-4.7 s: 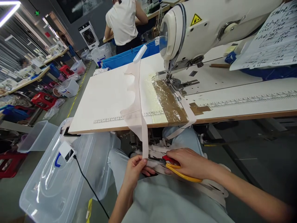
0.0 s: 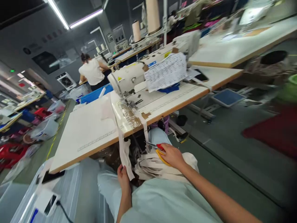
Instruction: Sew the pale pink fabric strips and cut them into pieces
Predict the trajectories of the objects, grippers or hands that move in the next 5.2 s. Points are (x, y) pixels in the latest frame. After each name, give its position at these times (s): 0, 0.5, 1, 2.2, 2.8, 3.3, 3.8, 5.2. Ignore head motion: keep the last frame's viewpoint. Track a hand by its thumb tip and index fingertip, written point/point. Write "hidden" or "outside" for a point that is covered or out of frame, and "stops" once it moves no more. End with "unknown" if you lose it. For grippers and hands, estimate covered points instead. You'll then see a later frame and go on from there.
yellow and red handled scissors: (160, 151) (158, 150) (165, 151) (154, 158) (159, 163) (158, 163) (156, 164) hidden
long pale pink fabric strip: (122, 142) (121, 141) (104, 147) (123, 134) (124, 135) (124, 135) (124, 134) (122, 128)
left hand: (125, 165)/(124, 166) (119, 169)/(121, 167) (105, 188)/(105, 200) (140, 155)/(142, 162) (138, 156)/(141, 164) (138, 157)/(140, 165) (139, 158)/(140, 166) (108, 103)/(107, 105)
right hand: (160, 151)/(160, 149) (157, 151)/(160, 152) (162, 150)/(166, 151) (144, 160)/(150, 159) (153, 168)/(162, 166) (153, 168)/(162, 162) (151, 169)/(159, 162) unknown

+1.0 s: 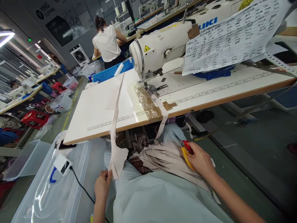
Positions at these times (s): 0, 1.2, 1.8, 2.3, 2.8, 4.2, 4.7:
yellow and red handled scissors: (185, 150) (172, 157) (177, 163) (175, 163) (172, 162) hidden hidden
long pale pink fabric strip: (114, 130) (138, 122) (138, 123) (138, 123) (138, 122) (136, 115) (115, 128)
left hand: (112, 168)/(111, 176) (155, 150)/(155, 157) (153, 151)/(153, 158) (152, 152)/(152, 158) (153, 152)/(152, 160) (123, 83)/(122, 86) (111, 136)/(112, 139)
right hand: (182, 148)/(185, 150) (159, 156)/(166, 156) (169, 167)/(179, 167) (167, 166)/(180, 163) (164, 165)/(177, 161) unknown

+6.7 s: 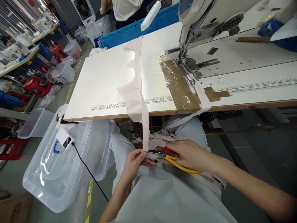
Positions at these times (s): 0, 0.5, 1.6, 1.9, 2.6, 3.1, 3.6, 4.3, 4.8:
yellow and red handled scissors: (171, 157) (168, 157) (192, 167) (200, 170) (182, 162) (178, 162) (175, 160) (230, 162) (203, 160)
long pale pink fabric strip: (137, 103) (137, 104) (110, 112) (111, 106) (111, 107) (110, 107) (111, 107) (110, 109) (127, 116)
left hand: (148, 151)/(150, 155) (149, 151)/(150, 157) (136, 151)/(138, 149) (158, 147)/(152, 154) (154, 149)/(153, 155) (153, 149)/(152, 156) (154, 150)/(152, 157) (117, 97)/(112, 98) (118, 132)/(119, 135)

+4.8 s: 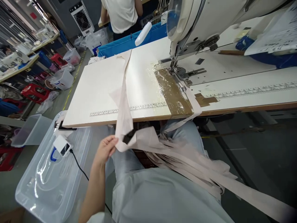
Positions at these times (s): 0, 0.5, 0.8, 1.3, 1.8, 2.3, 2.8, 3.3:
yellow and red handled scissors: (197, 163) (179, 162) (169, 162) (163, 161) (161, 159) (189, 166) (189, 168) (177, 164)
long pale pink fabric strip: (124, 121) (134, 110) (133, 109) (134, 110) (134, 110) (129, 113) (106, 114) (107, 113)
left hand: (117, 137)/(118, 140) (141, 154)/(142, 158) (139, 154)/(141, 159) (139, 154)/(141, 160) (139, 153)/(140, 160) (128, 134)/(128, 137) (149, 159)/(149, 161) (151, 154)/(149, 158)

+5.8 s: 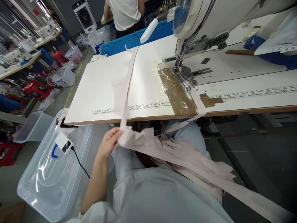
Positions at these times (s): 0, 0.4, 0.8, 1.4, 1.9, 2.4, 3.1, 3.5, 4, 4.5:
yellow and red handled scissors: hidden (191, 174) (169, 160) (166, 160) (166, 159) (195, 167) (194, 167) (187, 162) (180, 159) (176, 160)
long pale pink fabric strip: (123, 118) (133, 110) (132, 109) (132, 109) (134, 109) (130, 110) (104, 109) stops
left hand: (123, 129)/(123, 134) (144, 154)/(145, 157) (142, 152)/(142, 157) (142, 152)/(143, 158) (141, 150)/(141, 153) (128, 131)/(129, 134) (150, 145)/(147, 150) (154, 146)/(151, 150) (152, 147)/(150, 153) (151, 148)/(150, 155)

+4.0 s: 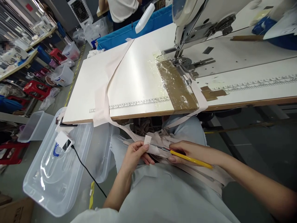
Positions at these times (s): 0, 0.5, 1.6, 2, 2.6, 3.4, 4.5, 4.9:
yellow and red handled scissors: (179, 155) (176, 156) hidden hidden (200, 171) (163, 151) (176, 157) (184, 158)
long pale pink fabric strip: (102, 108) (102, 108) (106, 109) (110, 106) (125, 108) (127, 108) (125, 104) (120, 108)
left hand: (150, 144)/(149, 149) (150, 145)/(149, 151) (109, 94)/(104, 88) (111, 91)/(110, 99) (138, 147)/(140, 150) (137, 145)/(140, 150) (131, 126)/(129, 123) (120, 144)/(117, 148)

